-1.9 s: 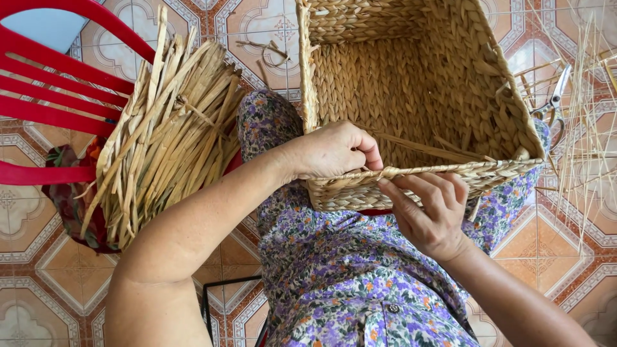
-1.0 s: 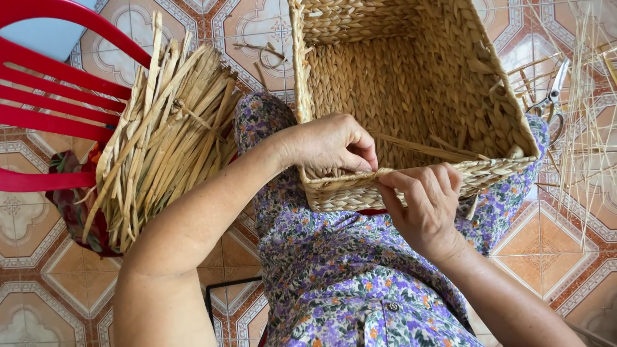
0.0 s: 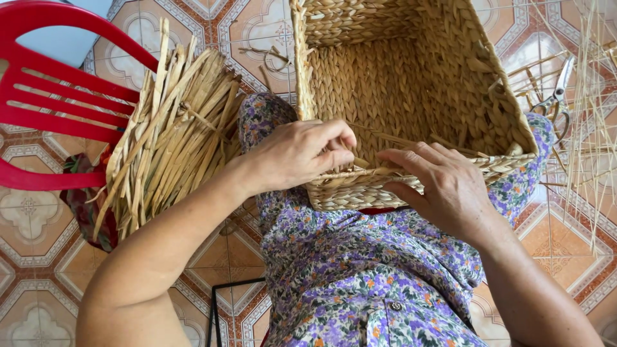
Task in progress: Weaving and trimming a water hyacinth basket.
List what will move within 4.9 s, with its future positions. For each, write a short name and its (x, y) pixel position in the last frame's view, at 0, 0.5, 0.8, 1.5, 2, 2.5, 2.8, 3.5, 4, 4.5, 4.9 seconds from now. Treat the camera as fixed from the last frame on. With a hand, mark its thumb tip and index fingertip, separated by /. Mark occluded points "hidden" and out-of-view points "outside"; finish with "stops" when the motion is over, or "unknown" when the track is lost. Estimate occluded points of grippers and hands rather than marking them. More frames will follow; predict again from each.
woven water hyacinth basket: (397, 92) (393, 86) (397, 83) (395, 89) (393, 46) (418, 39) (393, 68) (384, 93) (391, 85) (396, 79) (374, 97)
left hand: (350, 159)/(343, 153) (335, 189)/(326, 178) (352, 166)/(343, 167) (320, 80)/(293, 41) (303, 76)/(287, 23) (317, 52)/outside (318, 75)/(310, 35) (300, 60)/(306, 22) (444, 159)/(450, 114) (431, 154)/(433, 147) (311, 93)/(289, 60)
right hand: (384, 185)/(383, 155) (355, 182)/(365, 168) (367, 189)/(363, 153) (470, 70)/(468, 53) (476, 74)/(489, 34) (519, 74)/(536, 36) (470, 80)/(479, 54) (482, 52)/(483, 31) (459, 180)/(457, 136) (478, 175)/(472, 151) (522, 130)/(533, 122)

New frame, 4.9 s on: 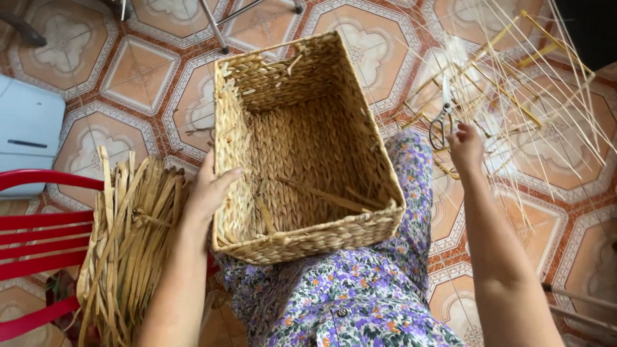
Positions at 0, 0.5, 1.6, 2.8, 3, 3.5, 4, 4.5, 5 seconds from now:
woven water hyacinth basket: (301, 154) (304, 136) (287, 123) (308, 136) (309, 136) (306, 135) (310, 136) (309, 135) (312, 131)
large metal scissors: (446, 110) (466, 107) (393, 197) (350, 194) (346, 195) (358, 194) (341, 181) (334, 185) (337, 179)
left hand: (241, 169)/(216, 145) (235, 165)/(221, 129) (285, 173)/(285, 165) (377, 194)/(370, 189) (377, 192)/(370, 187) (377, 192)/(370, 188) (390, 191)/(383, 190) (389, 191)/(385, 188) (382, 194)/(379, 194)
right hand: (451, 134)/(458, 124) (481, 142)/(487, 126) (446, 214)/(438, 189) (417, 212)/(433, 205) (414, 217)/(433, 208) (407, 224)/(417, 199) (442, 220)/(442, 187) (425, 208)/(430, 198) (433, 204)/(435, 189)

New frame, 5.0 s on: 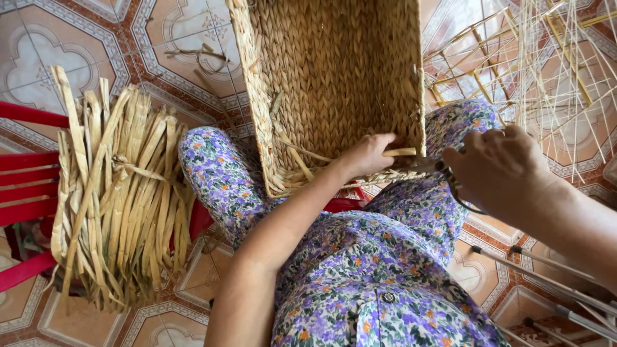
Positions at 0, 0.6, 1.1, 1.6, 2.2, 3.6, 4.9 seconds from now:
woven water hyacinth basket: (333, 82) (324, 77) (316, 81) stops
large metal scissors: (439, 166) (417, 166) (420, 171) (492, 143) (509, 152) (578, 164) (542, 155)
left hand: (392, 159)/(389, 158) (391, 160)/(382, 159) (358, 152)/(351, 112) (221, 137)/(216, 113) outside outside outside
right hand: (465, 179)/(469, 162) (440, 173)/(451, 167) (434, 194)/(436, 162) (459, 171)/(461, 141) (481, 172)/(489, 143) (536, 172)/(539, 170) (500, 179)/(513, 149)

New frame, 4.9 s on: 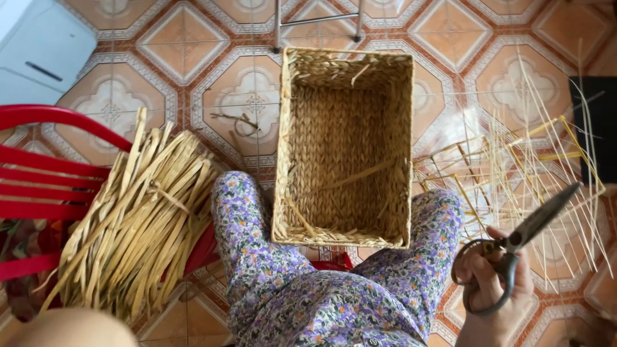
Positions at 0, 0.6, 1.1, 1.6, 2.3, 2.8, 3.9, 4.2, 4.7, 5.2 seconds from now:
woven water hyacinth basket: (345, 149) (345, 149) (345, 149) (345, 149) (351, 158) (351, 144) (345, 147) (355, 133) (346, 163) (343, 191)
large metal scissors: (511, 243) (485, 247) (481, 241) (402, 238) (356, 254) (348, 250) (417, 169) (433, 186) (456, 232) (455, 220)
left hand: (347, 88)/(354, 82) (342, 110)/(350, 103) unknown
right hand: (477, 256)/(489, 234) (455, 262)/(469, 235) (452, 255)/(463, 231) (396, 267)/(400, 236) (355, 275)/(351, 247) (351, 270)/(340, 240) (400, 183)/(424, 166) (412, 192)/(435, 180) (426, 226)/(457, 219) (424, 227)/(455, 212)

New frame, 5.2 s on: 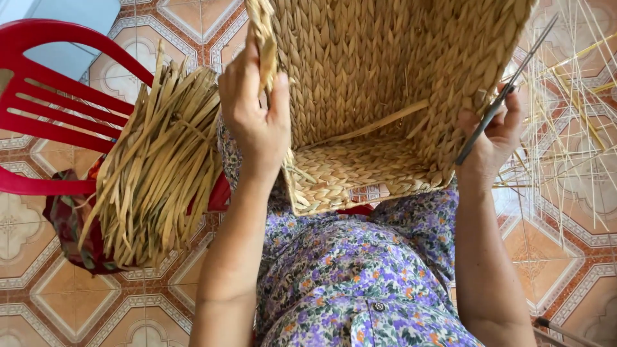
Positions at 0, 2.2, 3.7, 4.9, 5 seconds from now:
woven water hyacinth basket: (376, 82) (332, 97) (366, 107) stops
large metal scissors: (501, 96) (377, 190) (438, 203) (399, 189) (425, 194)
left hand: (279, 68)/(260, 42) outside (429, 32)/(428, 34) (371, 152)/(370, 156) (376, 158)/(376, 161)
right hand: (465, 112)/(501, 89) (365, 182)/(367, 175) (440, 231)/(449, 202) (406, 215)/(405, 187) (430, 220)/(431, 192)

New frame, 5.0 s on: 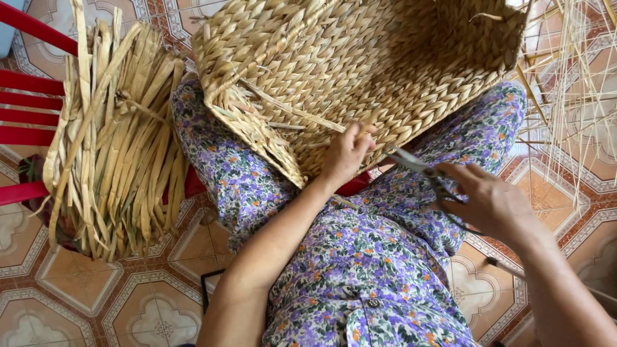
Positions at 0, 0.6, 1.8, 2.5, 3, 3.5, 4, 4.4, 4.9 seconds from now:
woven water hyacinth basket: (359, 69) (357, 65) (364, 51) (364, 57) (370, 60) (371, 50) (369, 50) (371, 50) (376, 48)
large metal scissors: (429, 173) (425, 173) (403, 135) (398, 140) (377, 129) (371, 132) (358, 135) (355, 136) (358, 128)
left hand: (373, 134)/(374, 136) (376, 145)/(375, 148) (342, 127)/(344, 135) (331, 122)/(324, 128) (331, 115)/(332, 121) (317, 134)/(310, 123) (323, 123)/(316, 123) (295, 121)/(294, 113) (306, 106)/(301, 105)
right hand: (434, 203)/(436, 170) (434, 206)/(439, 167) (409, 158)/(412, 128) (407, 159)/(408, 128) (384, 152)/(386, 121) (380, 151)/(376, 123) (368, 155)/(357, 126) (367, 149)/(354, 126) (358, 148)/(355, 121)

